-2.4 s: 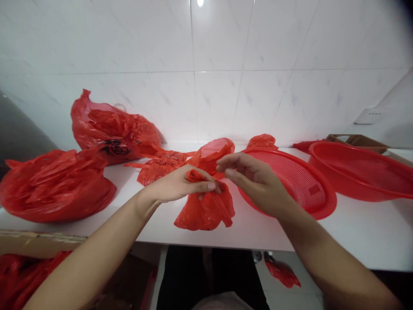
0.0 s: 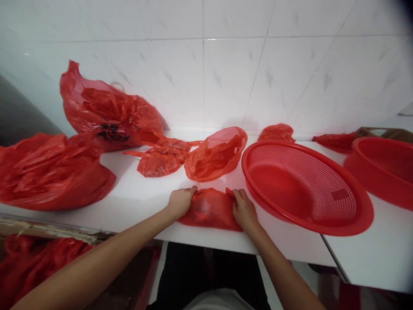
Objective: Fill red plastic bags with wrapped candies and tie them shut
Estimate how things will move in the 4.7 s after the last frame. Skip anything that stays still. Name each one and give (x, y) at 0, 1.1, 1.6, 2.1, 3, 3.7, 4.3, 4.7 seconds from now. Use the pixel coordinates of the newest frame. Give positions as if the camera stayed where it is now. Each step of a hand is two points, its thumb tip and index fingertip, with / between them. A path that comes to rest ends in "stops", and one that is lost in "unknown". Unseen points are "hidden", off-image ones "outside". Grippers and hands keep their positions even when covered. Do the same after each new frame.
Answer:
red plastic bag with candies: (210, 209) (213, 215) (212, 214) (211, 211) (210, 229) outside hidden hidden
left hand: (192, 195)/(195, 195) (209, 192)/(208, 194) (208, 189)/(208, 193) (203, 187)/(200, 190) (205, 224)/(204, 218) outside unknown
right hand: (237, 203)/(229, 197) (219, 194)/(221, 197) (219, 193)/(220, 195) (236, 189)/(229, 195) (250, 201)/(248, 204) unknown

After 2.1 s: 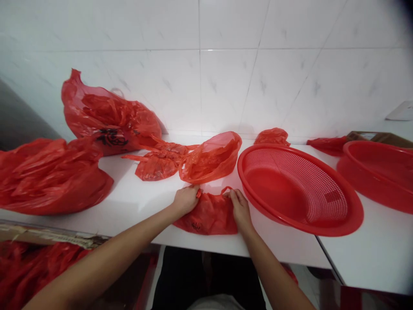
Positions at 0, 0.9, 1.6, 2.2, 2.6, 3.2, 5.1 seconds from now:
red plastic bag with candies: (208, 214) (207, 232) outside hidden hidden outside outside
left hand: (200, 190)/(198, 193) (201, 226)/(201, 220) outside unknown
right hand: (232, 191)/(226, 198) (246, 203)/(244, 206) unknown

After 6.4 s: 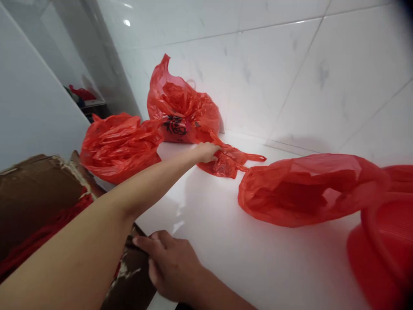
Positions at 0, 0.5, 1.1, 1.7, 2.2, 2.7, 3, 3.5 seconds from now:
small filled red plastic bag: (218, 163) (183, 159) hidden hidden outside hidden hidden hidden
flat filled red plastic bag: (235, 155) (235, 155) (235, 155) (235, 155) (235, 155) (232, 157) (233, 157) (192, 161)
left hand: (217, 160)/(221, 152) (178, 147)/(178, 153) unknown
right hand: (153, 264)/(136, 239) (156, 259)/(142, 235) (153, 256)/(143, 237) (154, 255)/(145, 236) (153, 255)/(143, 237) (157, 257)/(148, 236) (158, 254)/(157, 254) (158, 253)/(147, 239)

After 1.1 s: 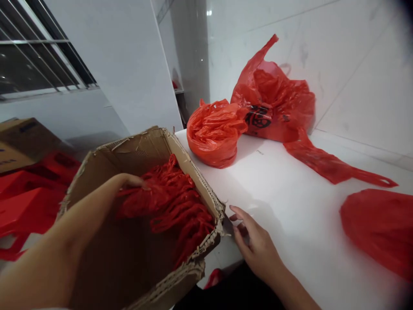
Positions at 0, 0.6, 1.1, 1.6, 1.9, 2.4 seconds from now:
flat filled red plastic bag: (326, 163) (326, 163) (326, 163) (330, 163) (321, 163) (287, 154)
right hand: (238, 228)/(231, 208) (237, 227)/(231, 208) (237, 227)/(230, 208) (240, 230)/(235, 209) (237, 228)/(236, 228) (241, 228)/(233, 211)

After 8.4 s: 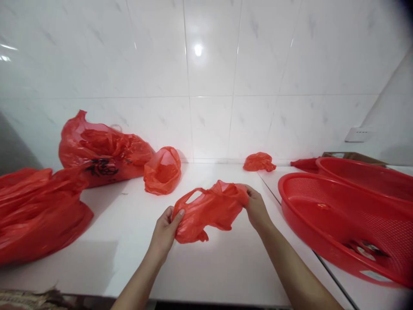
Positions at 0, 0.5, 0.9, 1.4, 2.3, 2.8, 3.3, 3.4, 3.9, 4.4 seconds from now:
thin red plastic bag: (210, 209) (224, 255) (210, 245) (211, 228) (187, 244) (194, 256) (202, 270) (206, 270) (206, 250) (199, 236)
handful of wrapped candies: (366, 250) (366, 250) (366, 250) (366, 250) (366, 250) (287, 239) (284, 204) (275, 199) (213, 243) (209, 238)
left hand: (185, 208)/(182, 216) (208, 208)/(210, 209) (194, 203)/(193, 208) (175, 241)/(179, 229) (159, 236)/(159, 222) unknown
right hand: (237, 191)/(233, 188) (220, 200)/(216, 196) (201, 243)/(192, 239) (251, 217)/(239, 215) (284, 204)/(277, 188) (286, 250)/(266, 229) (273, 198)/(277, 202) (267, 191)/(270, 191) (204, 247)/(209, 242) (222, 219)/(216, 217)

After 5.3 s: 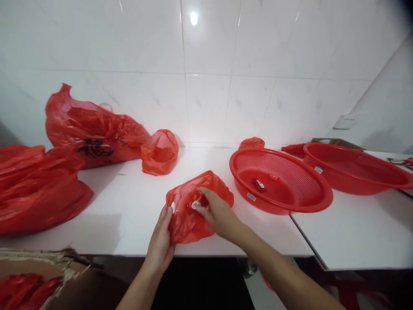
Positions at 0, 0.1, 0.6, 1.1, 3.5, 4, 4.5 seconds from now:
thin red plastic bag: (197, 207) (196, 204) (196, 201) (184, 205) hidden hidden (190, 208)
handful of wrapped candies: (196, 205) (203, 207) (211, 191) (211, 193) hidden hidden (214, 176)
few wrapped candies: (260, 184) (260, 184) (260, 184) (260, 184) (241, 182) (249, 171) (245, 169)
left hand: (173, 207)/(173, 199) (172, 207)/(171, 199) (171, 204)/(172, 196) (146, 206)/(149, 202) unknown
right hand: (203, 206)/(198, 191) (204, 199)/(203, 186) (214, 194)/(213, 184) (212, 196)/(211, 188) (241, 185)/(239, 180) (247, 170)/(249, 171) (242, 169)/(244, 170)

